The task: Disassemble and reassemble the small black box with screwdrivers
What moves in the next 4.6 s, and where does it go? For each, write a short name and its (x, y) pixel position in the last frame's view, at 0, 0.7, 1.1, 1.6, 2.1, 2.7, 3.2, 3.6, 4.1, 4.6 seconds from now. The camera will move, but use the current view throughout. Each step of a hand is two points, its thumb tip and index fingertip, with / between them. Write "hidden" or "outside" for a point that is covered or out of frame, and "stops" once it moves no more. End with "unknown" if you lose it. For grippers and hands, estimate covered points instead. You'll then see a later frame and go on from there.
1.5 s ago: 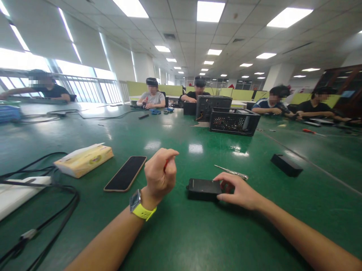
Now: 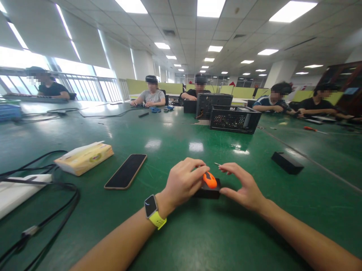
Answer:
orange and black screwdriver: (208, 179) (196, 161) (197, 162) stops
left hand: (201, 176)/(209, 170) (199, 165)/(191, 152) (200, 167)/(192, 152) (196, 166)/(189, 145) (195, 162)/(192, 147) (194, 161)/(191, 149) (192, 163)/(190, 150) (192, 161)/(193, 147) (199, 165)/(195, 154) (199, 167)/(190, 155)
right hand: (221, 190)/(219, 169) (217, 192)/(214, 180) stops

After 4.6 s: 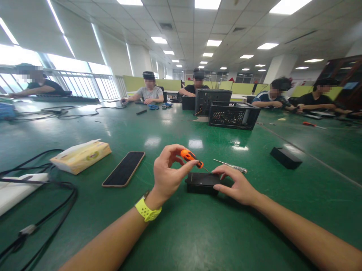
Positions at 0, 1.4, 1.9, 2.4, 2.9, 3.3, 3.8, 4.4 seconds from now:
orange and black screwdriver: (196, 160) (189, 158) stops
left hand: (197, 163)/(186, 151) (182, 151)/(178, 137) (186, 153)/(178, 141) (190, 156)/(185, 139) (191, 158)/(183, 139) (189, 157)/(181, 139) (189, 157)/(181, 139) (187, 155)/(181, 139)

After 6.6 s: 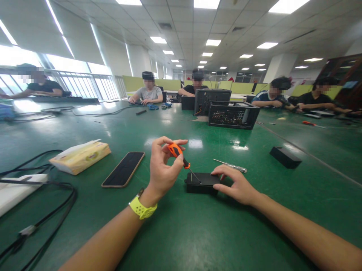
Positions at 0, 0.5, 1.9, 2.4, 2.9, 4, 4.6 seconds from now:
orange and black screwdriver: (183, 160) (187, 157) (175, 159) (188, 178) stops
left hand: (184, 156)/(173, 145) (191, 158)/(182, 136) (185, 160)/(187, 162) (202, 188)/(199, 177) stops
right hand: (215, 187)/(212, 177) (215, 187)/(212, 177) (215, 187)/(212, 176) (215, 187)/(212, 177) (235, 170)/(236, 164) (248, 153)/(248, 156) (242, 158)/(241, 160)

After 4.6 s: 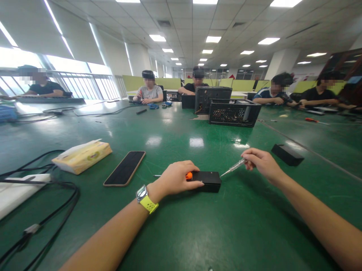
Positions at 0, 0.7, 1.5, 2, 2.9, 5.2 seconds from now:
small black box: (205, 181) (205, 181) (205, 180) (205, 181) (207, 181) (256, 149)
orange and black screwdriver: (188, 176) (188, 176) (187, 174) (187, 175) (188, 175) (183, 169)
clear-handled thin screwdriver: (235, 166) (225, 178) (225, 175) (229, 173) (232, 161) (234, 162)
left hand: (204, 185)/(199, 174) (204, 185)/(200, 174) (202, 187)/(198, 174) (203, 188)/(197, 172) (204, 186)/(198, 174) (200, 178)/(195, 163)
right hand: (243, 156)/(242, 158) (227, 176)/(231, 182) (227, 172)/(226, 174) (233, 167)/(238, 173) (228, 167)/(226, 164) (259, 147)/(266, 153)

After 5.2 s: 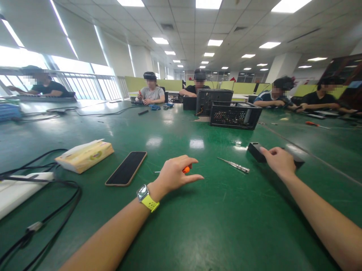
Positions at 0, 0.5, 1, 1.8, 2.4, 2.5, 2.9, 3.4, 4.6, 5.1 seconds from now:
small black box: (257, 152) (259, 146) stops
small black box: (298, 163) (298, 163) (282, 158) (215, 181) (217, 182) (216, 182) (216, 181) (217, 182) (212, 181) (212, 181)
orange and black screwdriver: (185, 170) (186, 171) (186, 171) (189, 177) (190, 176) (190, 176) (190, 176) (190, 176) (215, 151) (215, 152)
left hand: (202, 179)/(197, 164) (202, 178)/(198, 166) (201, 178)/(198, 167) (205, 189)/(201, 174) (205, 186)/(201, 176) (206, 185)/(201, 176) (205, 186)/(200, 176) (206, 186)/(202, 174) (226, 134)/(218, 140) (229, 136)/(219, 142)
right hand: (260, 150)/(267, 156) (265, 153)/(271, 148) (281, 161)/(294, 164) (221, 192)/(217, 179) (221, 188)/(216, 177) stops

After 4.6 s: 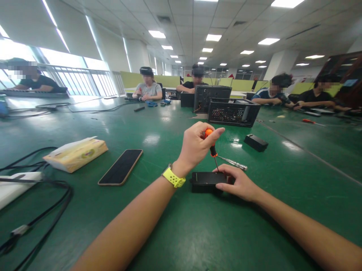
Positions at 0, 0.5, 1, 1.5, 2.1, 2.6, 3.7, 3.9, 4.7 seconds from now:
left hand: (224, 131)/(215, 138) (227, 133)/(217, 139) (231, 136)/(221, 140) (231, 142)/(219, 128) (231, 141)/(224, 136) (218, 140)/(225, 133) (214, 142)/(220, 136) stops

